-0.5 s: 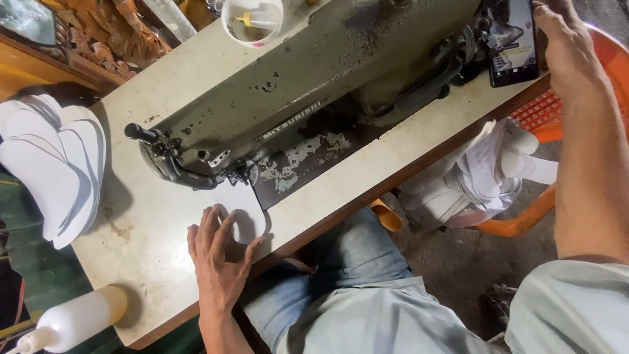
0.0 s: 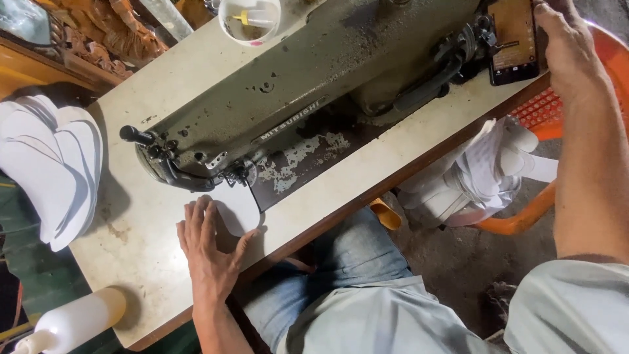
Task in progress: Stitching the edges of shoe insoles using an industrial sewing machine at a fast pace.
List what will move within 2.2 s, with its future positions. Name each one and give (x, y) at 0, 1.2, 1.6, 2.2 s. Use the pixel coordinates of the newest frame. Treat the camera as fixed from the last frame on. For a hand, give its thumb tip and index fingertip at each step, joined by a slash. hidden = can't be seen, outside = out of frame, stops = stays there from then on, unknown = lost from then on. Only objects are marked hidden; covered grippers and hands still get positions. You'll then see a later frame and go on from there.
white shoe insole: (234, 204) (231, 191) (231, 189) (176, 104)
left hand: (254, 237)/(212, 202) (242, 210)/(210, 186) (235, 206)/(203, 173) (229, 198)/(219, 185)

